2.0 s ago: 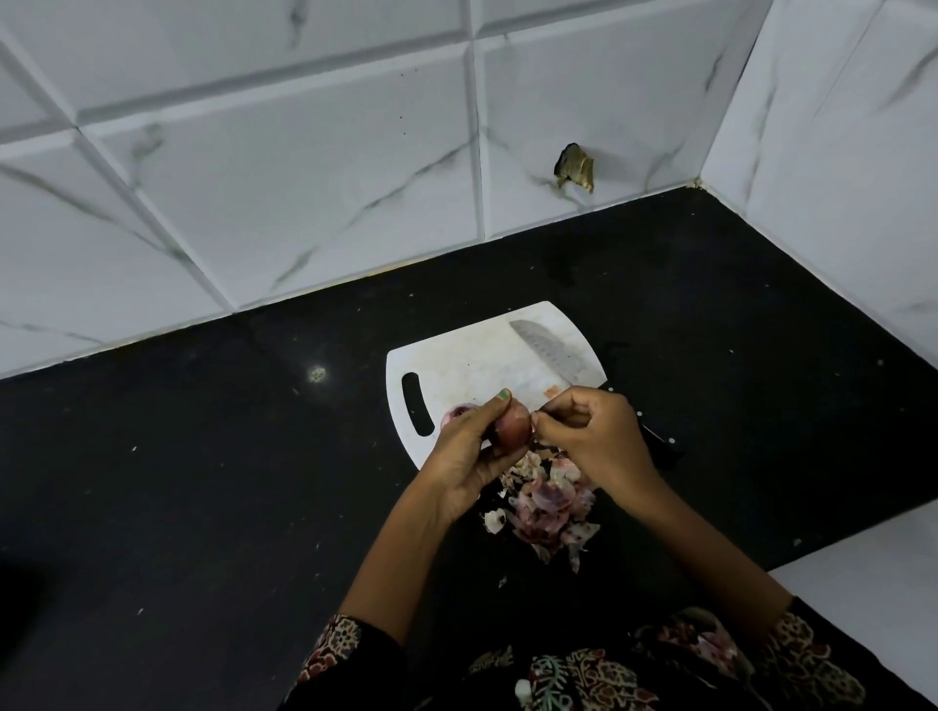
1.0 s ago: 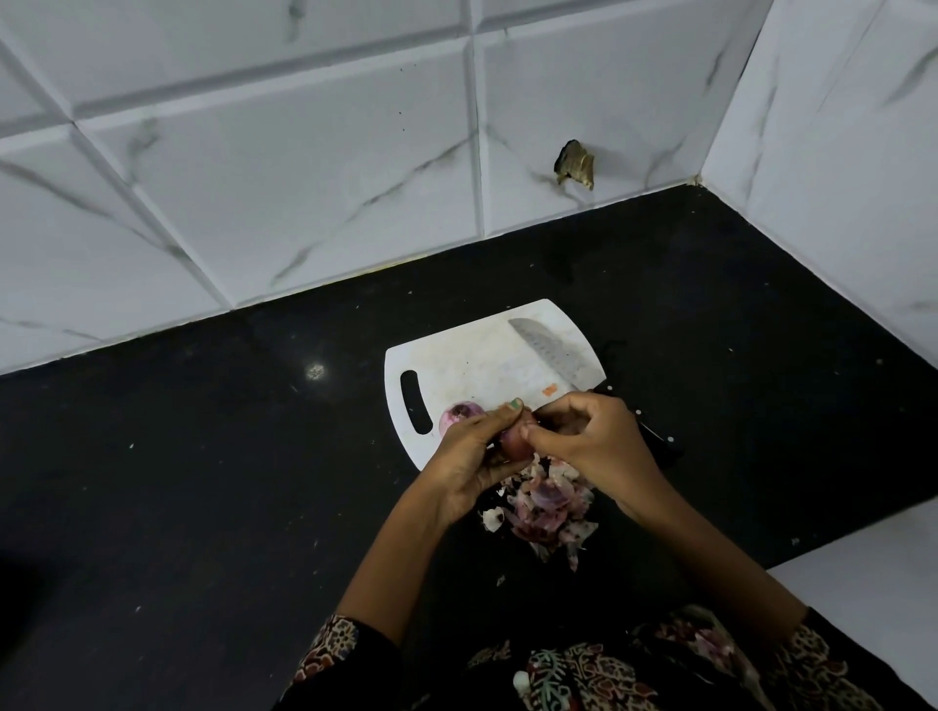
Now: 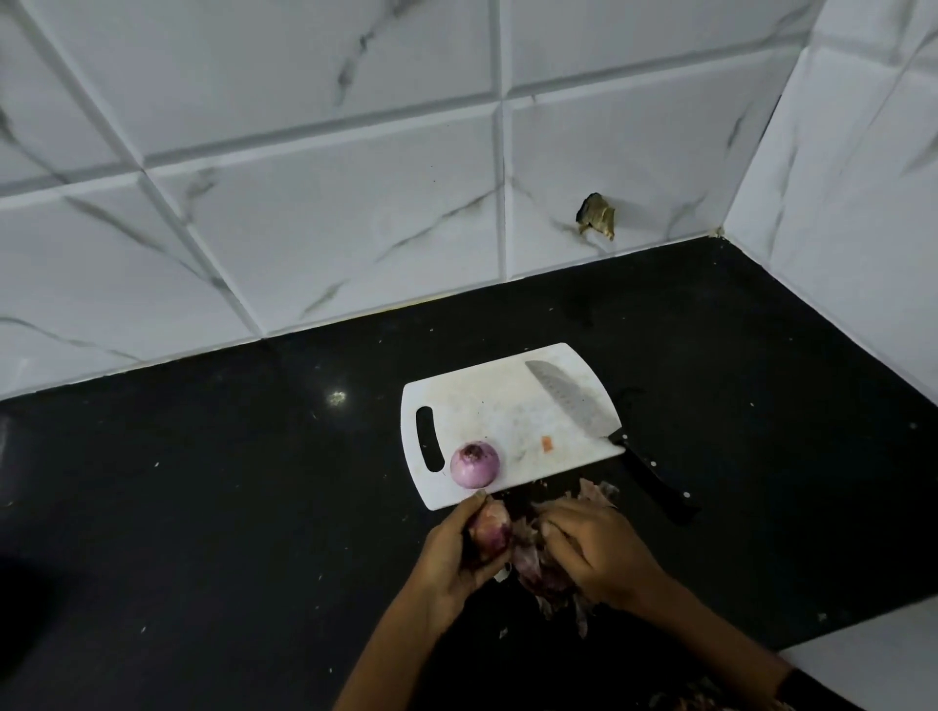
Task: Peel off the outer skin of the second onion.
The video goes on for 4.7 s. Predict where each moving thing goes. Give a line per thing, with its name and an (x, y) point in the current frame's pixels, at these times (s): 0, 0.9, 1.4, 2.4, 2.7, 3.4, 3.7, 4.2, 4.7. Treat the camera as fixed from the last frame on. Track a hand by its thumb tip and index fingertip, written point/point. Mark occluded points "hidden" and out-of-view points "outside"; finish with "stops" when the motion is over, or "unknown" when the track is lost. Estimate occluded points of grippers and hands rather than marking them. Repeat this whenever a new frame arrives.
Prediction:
small whole red onion: (491, 528) (536, 548) (535, 553) (537, 533) (548, 540) (545, 552) (544, 551) (541, 546) (552, 535)
left hand: (492, 496)/(502, 502) (529, 519)/(550, 527) (533, 521)/(545, 518) (530, 499)/(546, 503) (543, 507)/(561, 517) (534, 516)/(556, 518) (537, 515)/(556, 516) (521, 508)/(555, 513) (529, 490)/(567, 496)
right hand: (545, 523)/(543, 532) (528, 557)/(531, 533) (550, 549)/(545, 531) (583, 520)/(566, 511) (548, 542)/(548, 518) (575, 543)/(564, 533) (556, 541)/(561, 536) (595, 524)/(583, 514) (559, 537)/(565, 522)

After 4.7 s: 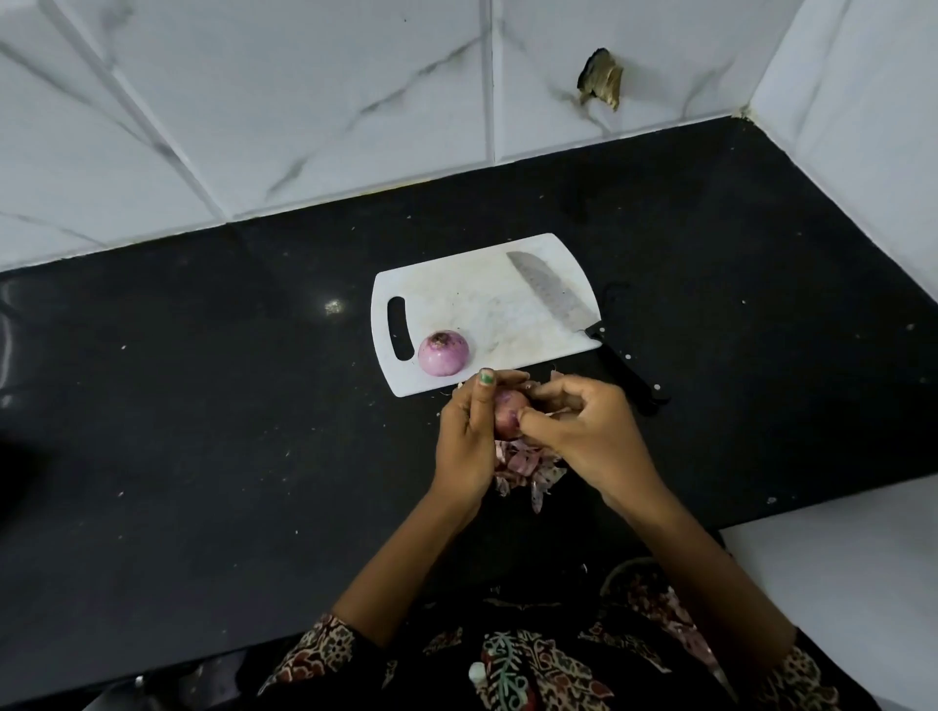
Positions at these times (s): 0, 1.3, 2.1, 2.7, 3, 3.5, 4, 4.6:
small whole red onion: (507, 413) (510, 394) (513, 400) (512, 410) (507, 398) (512, 400) (518, 405) (507, 397)
left hand: (486, 369)/(527, 379) (496, 356)/(521, 396) (500, 361)/(533, 397) (498, 368)/(534, 413) (489, 362)/(523, 398) (495, 361)/(528, 400) (501, 366)/(524, 411) (485, 357)/(519, 400)
right hand: (513, 415)/(519, 399) (527, 388)/(524, 379) (529, 398)/(526, 382) (532, 409)/(523, 392) (509, 402)/(523, 391) (564, 397)/(547, 390) (521, 411)/(520, 394) (528, 383)/(535, 383)

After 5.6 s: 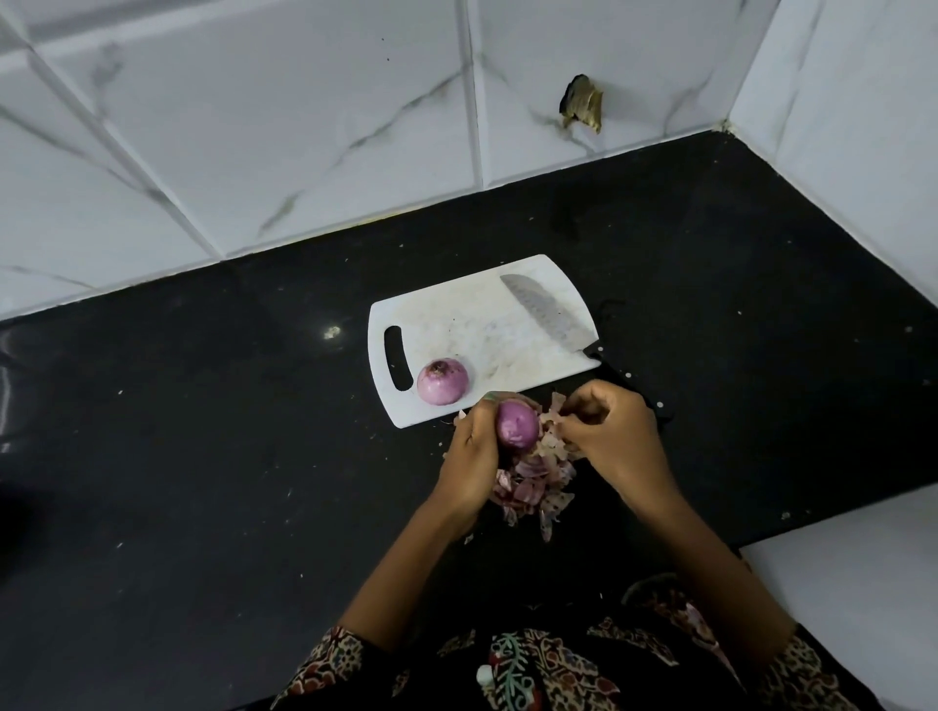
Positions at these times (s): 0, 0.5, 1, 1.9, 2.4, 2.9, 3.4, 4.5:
left hand: (495, 396)/(538, 409) (486, 396)/(523, 410) (493, 367)/(539, 404) (492, 374)/(533, 407) (490, 376)/(533, 426) (489, 370)/(533, 427) (487, 372)/(510, 435) (487, 374)/(537, 412)
right hand: (559, 419)/(560, 416) (507, 421)/(516, 412) (503, 430)/(513, 403) (526, 420)/(520, 409) (518, 425)/(520, 419) (521, 420)/(524, 417) (516, 432)/(518, 430) (516, 416)/(518, 407)

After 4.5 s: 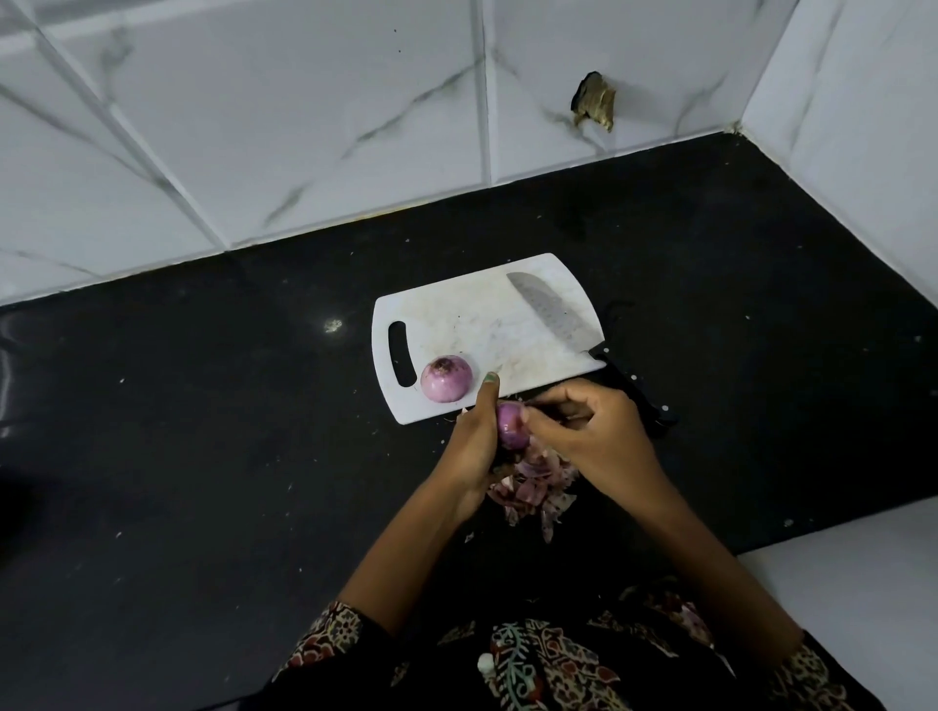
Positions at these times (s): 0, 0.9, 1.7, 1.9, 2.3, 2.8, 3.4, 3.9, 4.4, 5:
small whole red onion: (511, 427) (513, 430) (503, 416) (510, 420) (507, 424) (509, 430) (505, 419) (516, 415) (511, 411) (520, 408)
left hand: (494, 374)/(542, 413) (498, 378)/(536, 422) (478, 377)/(517, 409) (485, 378)/(528, 394) (483, 384)/(527, 409) (489, 386)/(533, 413) (488, 380)/(535, 408) (507, 395)/(539, 402) (500, 371)/(540, 411) (495, 378)/(531, 417)
right hand: (522, 417)/(524, 408) (537, 424)/(535, 417) (519, 411)/(519, 412) (542, 404)/(542, 405) (537, 412)/(536, 392) (515, 440)/(519, 411) (542, 402)/(531, 409) (574, 381)/(578, 415) (516, 408)/(518, 390) (515, 420)/(526, 394)

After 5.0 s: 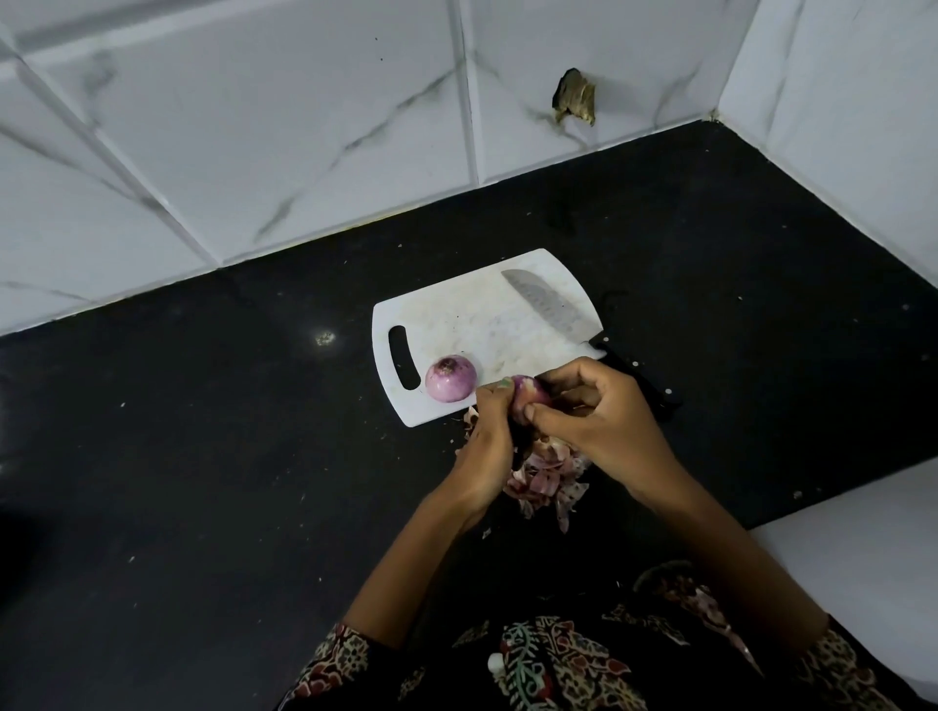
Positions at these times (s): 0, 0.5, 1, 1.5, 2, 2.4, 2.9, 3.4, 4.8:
small whole red onion: (528, 400) (497, 399) (502, 404) (499, 405) (508, 405) (517, 409) (506, 401) (515, 396) (513, 378)
left hand: (501, 372)/(539, 409) (475, 373)/(523, 400) (486, 391)/(516, 409) (467, 366)/(533, 398) (477, 366)/(535, 397) (482, 363)/(536, 396) (478, 357)/(535, 392) (500, 360)/(558, 390) (499, 363)/(547, 384)
right hand: (524, 411)/(533, 385) (549, 379)/(537, 360) (516, 417)/(516, 394) (514, 403)/(521, 396) (526, 399)/(525, 385) (539, 404)/(533, 397) (582, 371)/(573, 370) (513, 406)/(520, 376) (525, 379)/(529, 367)

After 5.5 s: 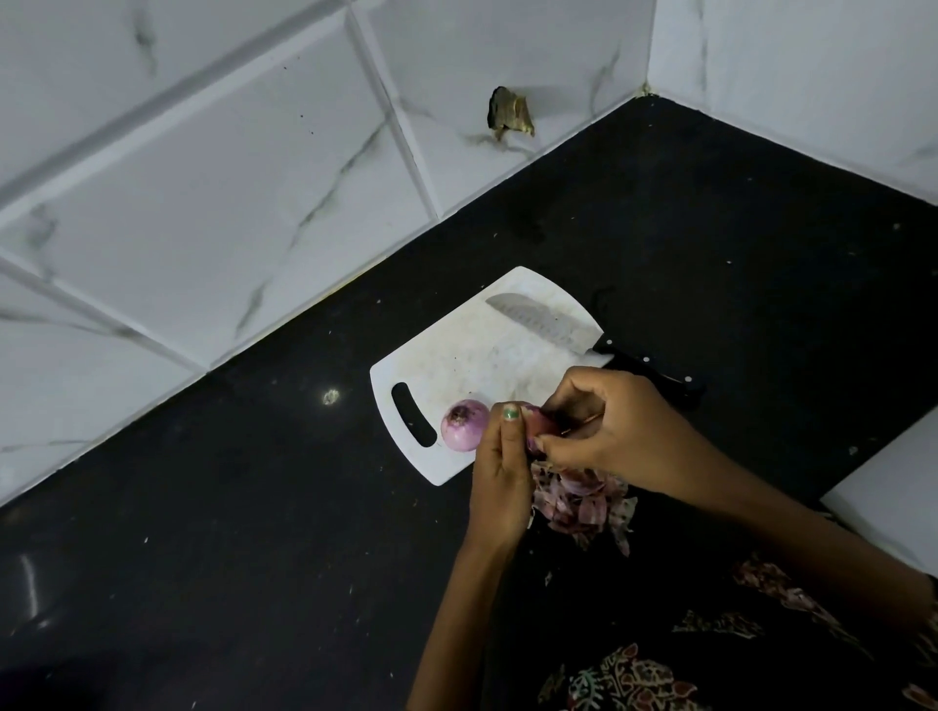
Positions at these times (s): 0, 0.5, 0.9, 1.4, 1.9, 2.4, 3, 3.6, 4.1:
small whole red onion: (532, 430) (522, 435) (526, 443) (520, 437) (525, 435) (513, 431) (537, 433) (532, 429) (520, 443)
left hand: (513, 408)/(550, 438) (490, 406)/(530, 449) (489, 405)/(539, 461) (489, 409)/(516, 431) (490, 410)/(517, 441) (480, 417)/(511, 420) (523, 424)/(532, 400) (543, 424)/(529, 391) (520, 418)/(515, 377)
right hand: (530, 442)/(541, 421) (525, 446)/(543, 431) (536, 442)/(552, 441) (528, 433)/(532, 430) (540, 411)/(538, 416) (515, 428)/(522, 411) (562, 381)/(560, 377) (524, 430)/(525, 395) (536, 415)/(536, 410)

